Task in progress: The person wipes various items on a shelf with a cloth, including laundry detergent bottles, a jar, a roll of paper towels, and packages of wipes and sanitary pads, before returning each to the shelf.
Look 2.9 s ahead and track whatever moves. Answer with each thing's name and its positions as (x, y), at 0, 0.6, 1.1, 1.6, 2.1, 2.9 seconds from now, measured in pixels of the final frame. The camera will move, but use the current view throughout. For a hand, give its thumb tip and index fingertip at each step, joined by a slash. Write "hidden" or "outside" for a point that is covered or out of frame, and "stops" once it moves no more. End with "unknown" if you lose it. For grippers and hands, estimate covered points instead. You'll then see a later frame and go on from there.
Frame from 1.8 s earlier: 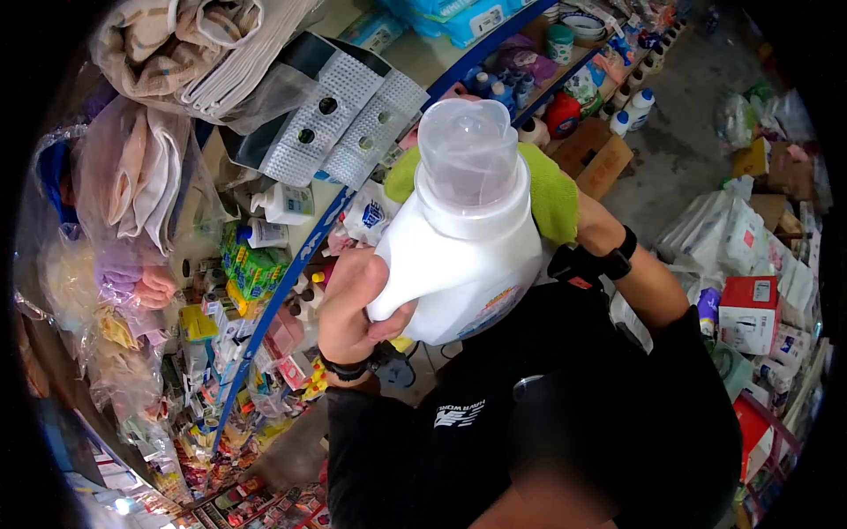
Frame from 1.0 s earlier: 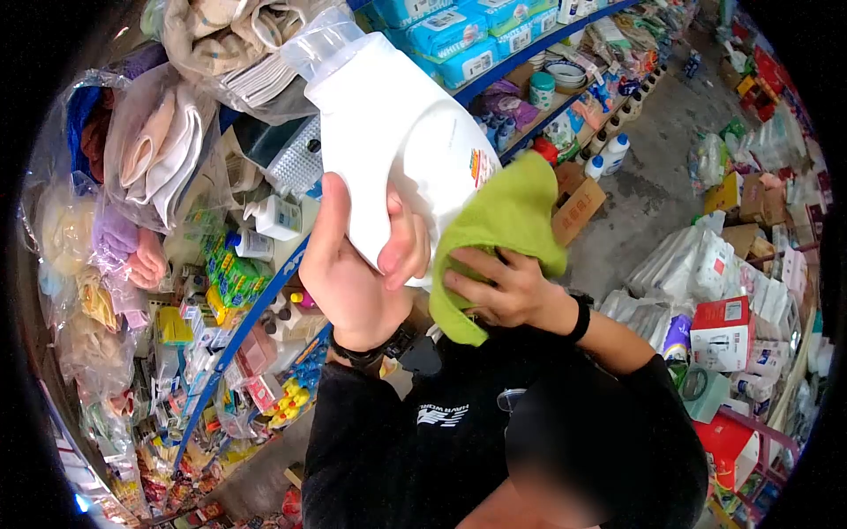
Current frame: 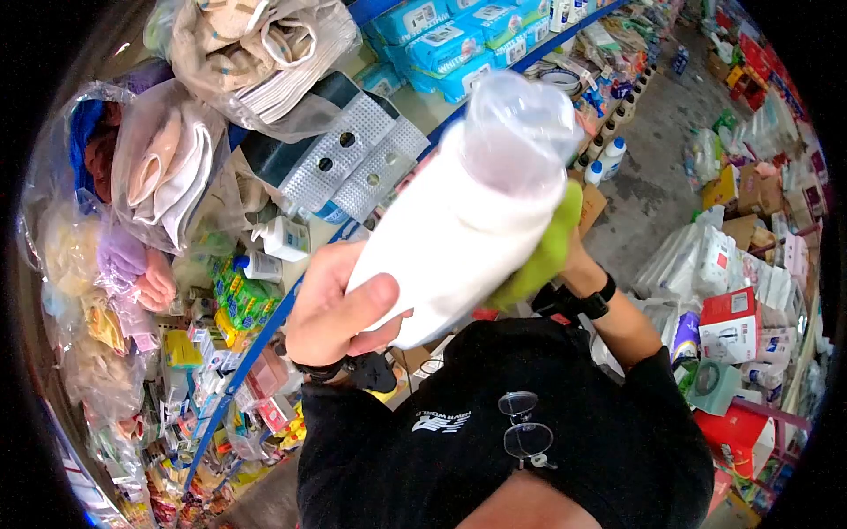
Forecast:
green cleaning cloth: (545, 251) (524, 330) (554, 227) (595, 236) (590, 231) (549, 210)
white laundry detergent jug: (457, 225) (384, 222) (441, 206) (442, 246) (420, 206) (420, 208)
left hand: (374, 272)/(416, 289) (246, 295)/(343, 262) (432, 237)/(434, 245) (440, 250)/(438, 252) (418, 214)/(415, 208) (407, 234)/(400, 227)
right hand: (510, 217)/(501, 173) (483, 230)/(455, 228) (589, 199)/(566, 189) (632, 214)/(615, 204) (633, 216)/(617, 206) (576, 197)/(552, 187)

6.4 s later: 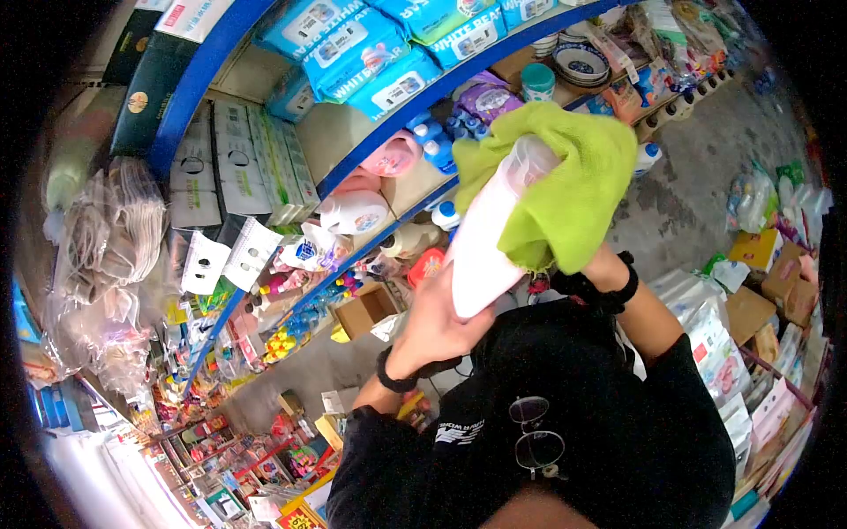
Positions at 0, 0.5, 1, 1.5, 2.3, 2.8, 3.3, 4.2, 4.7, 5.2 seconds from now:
green cleaning cloth: (572, 183) hidden hidden hidden hidden (497, 224) (590, 193) (589, 228) (567, 238) (515, 263)
pink laundry detergent jug: (495, 231) (450, 228) (370, 198) (435, 187) (382, 221) (358, 183) (415, 219) (402, 170) (400, 172) (394, 172)
left hand: (488, 299)/(486, 259) (418, 318)/(416, 277) (407, 346)/(400, 303) (461, 334)/(439, 265) (352, 365)/(352, 284) (397, 252)/(366, 229) (421, 247)/(412, 240) (398, 180)/(396, 172) (392, 190)/(392, 180) (406, 231)/(404, 219)

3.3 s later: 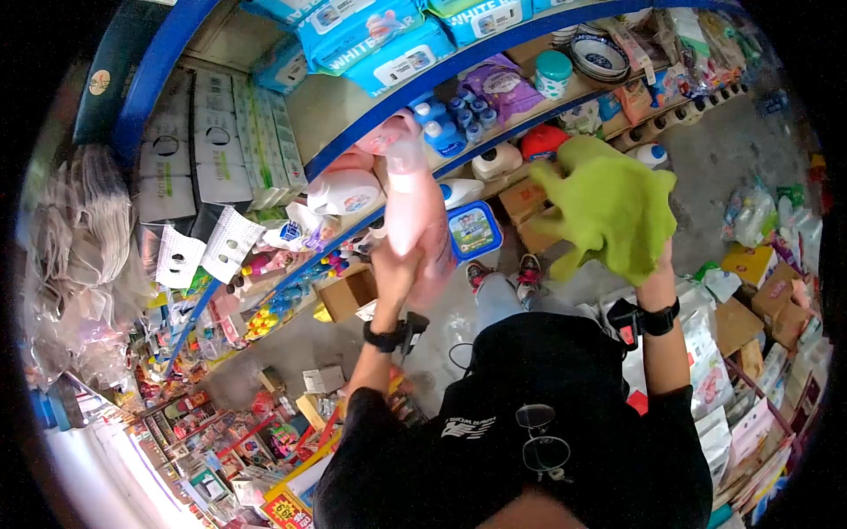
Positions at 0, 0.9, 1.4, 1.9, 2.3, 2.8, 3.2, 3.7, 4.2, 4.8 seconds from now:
green cleaning cloth: (611, 205) (601, 238) (578, 247) (539, 293) (561, 323) (630, 249) (697, 200) (688, 196) (679, 168) (704, 134)
pink laundry detergent jug: (414, 212) (399, 151) stops
blue bottle with white cap: (443, 138) (443, 138) (443, 138) (443, 138) (443, 138) (443, 138) (443, 138) (449, 132) (465, 125) (745, 123)
left hand: (419, 243)/(408, 234) (394, 161)/(392, 153) (386, 171)/(386, 160) (400, 220)/(399, 207) (372, 250)/(371, 240) (413, 233)/(412, 226) (449, 148)/(432, 130) (445, 140)/(432, 116) (465, 136)/(433, 107) (745, 113)/outside
right hand: (659, 204)/(625, 183) (645, 246)/(622, 228) (623, 256)/(603, 238) (607, 281)/(578, 218) (610, 346)/(610, 293) (664, 256)/(653, 220) (720, 196)/(708, 177) (713, 188)/(704, 174) (695, 160)/(681, 143) (684, 154)/(659, 104)

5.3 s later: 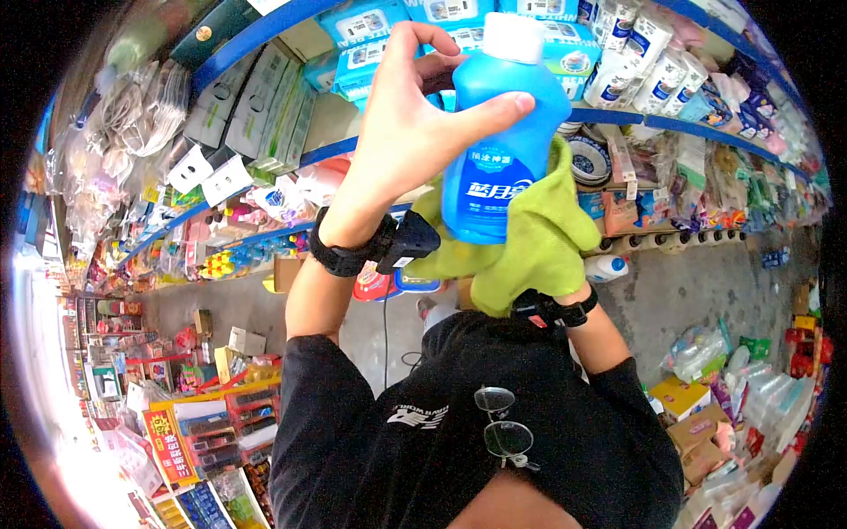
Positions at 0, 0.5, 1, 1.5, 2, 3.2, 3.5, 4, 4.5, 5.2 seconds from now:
green cleaning cloth: (532, 238) (566, 233) (573, 215) (552, 235) (541, 279) (503, 210) (552, 226) (564, 250) (562, 247) (574, 266)
blue bottle with white cap: (500, 139) (534, 131) (512, 183) (482, 192) (513, 192) (427, 242) (409, 214) (417, 172) stops
left hand: (520, 110)/(456, 54) (524, 214)/(485, 148) (504, 219)/(513, 197) (494, 237)/(424, 181) (511, 236)/(458, 168) (403, 226)/(409, 216) (418, 207)/(396, 187) (422, 176)/(411, 160) (424, 179)/(421, 165) (454, 185)/(438, 166)
right hand: (511, 222)/(511, 184) (523, 227)/(534, 194) (544, 215)/(551, 179) (515, 238)/(521, 201) (506, 245)/(508, 205) (528, 189)/(509, 166) (523, 219)/(550, 189) (540, 237)/(570, 222) (544, 252)/(572, 223) (563, 273)/(591, 254)

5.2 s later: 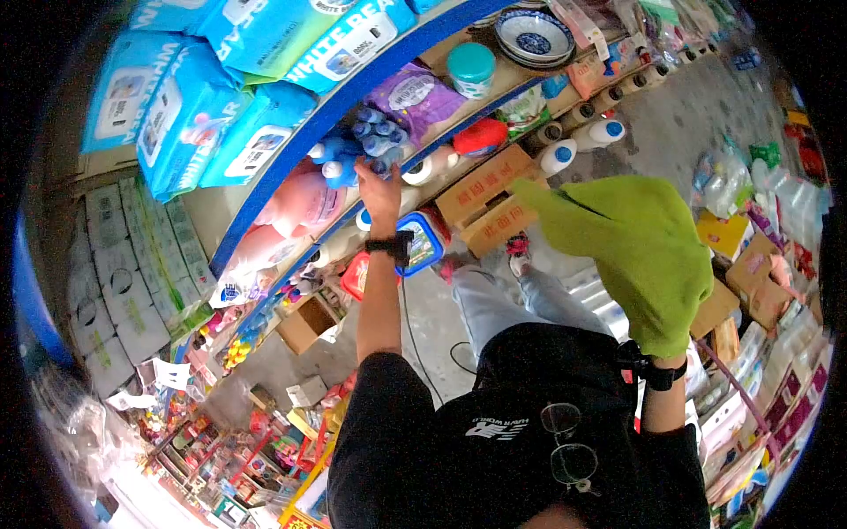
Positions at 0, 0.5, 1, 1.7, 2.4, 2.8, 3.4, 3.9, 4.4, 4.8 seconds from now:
green cleaning cloth: (635, 251) (575, 281) (619, 322) (605, 298) (637, 306) (614, 298) (619, 229) (622, 242) (627, 230) (641, 251)
small light blue bottle: (381, 160) (527, 312) (573, 379) (545, 318) (588, 309) (534, 307) (372, 203) (375, 150) hidden hidden
left hand: (400, 165)/(365, 156) (536, 316)/(455, 258) (580, 389)/(529, 380) (605, 426)/(402, 404) (609, 359)/(562, 309) (548, 351)/(502, 317) (382, 195)/(352, 179) (386, 160)/(382, 146) (403, 143)/(397, 126) (401, 154)/(391, 139)
right hand: (623, 269)/(651, 222) (568, 336)/(564, 251) (597, 361)/(598, 273) (588, 324)/(574, 259) (615, 340)/(603, 270) (583, 337)/(570, 276) (631, 243)/(625, 211) (635, 248)/(632, 221) (641, 251)/(638, 223) (649, 274)/(648, 244)

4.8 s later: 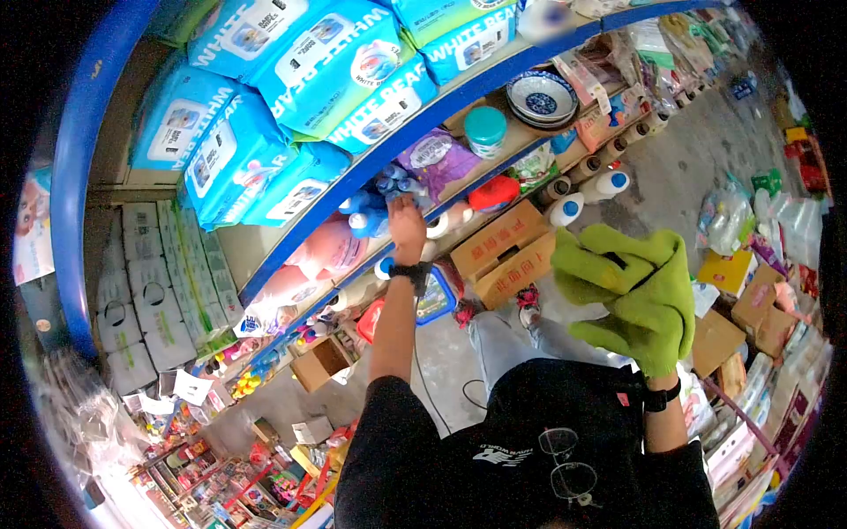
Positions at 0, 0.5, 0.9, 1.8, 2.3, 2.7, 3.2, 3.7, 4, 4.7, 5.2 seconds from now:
green cleaning cloth: (629, 291) (578, 318) (607, 392) (635, 394) (596, 358) (611, 286) (637, 291) (632, 286) (642, 297) (607, 350) (575, 363)
small light blue bottle: (405, 198) (535, 331) (539, 417) (572, 395) (544, 378) (440, 264) (412, 198) (417, 207) stops
small light blue bottle: (406, 185) (406, 185) (406, 185) (406, 185) (406, 185) (406, 185) (406, 185) (402, 180) (400, 177) (546, 337) (512, 351)
left hand: (417, 209)/(409, 195) (540, 338)/(515, 297) (576, 479)/(514, 488) (574, 437)/(565, 414) (549, 410)/(539, 363) (445, 267)/(414, 251) (419, 206)/(412, 192) (407, 189)/(409, 175) (406, 181)/(409, 169) (556, 366)/(537, 310) (522, 429)/(500, 422)
right hand: (636, 311)/(635, 285) (567, 358)/(581, 297) (554, 388)/(590, 353) (590, 437)/(593, 385) (569, 383)/(568, 337) (599, 287)/(618, 251) (634, 276)/(651, 250) (620, 276)/(639, 251) (632, 288)/(644, 263) (573, 372)/(576, 343) (552, 385)/(542, 340)

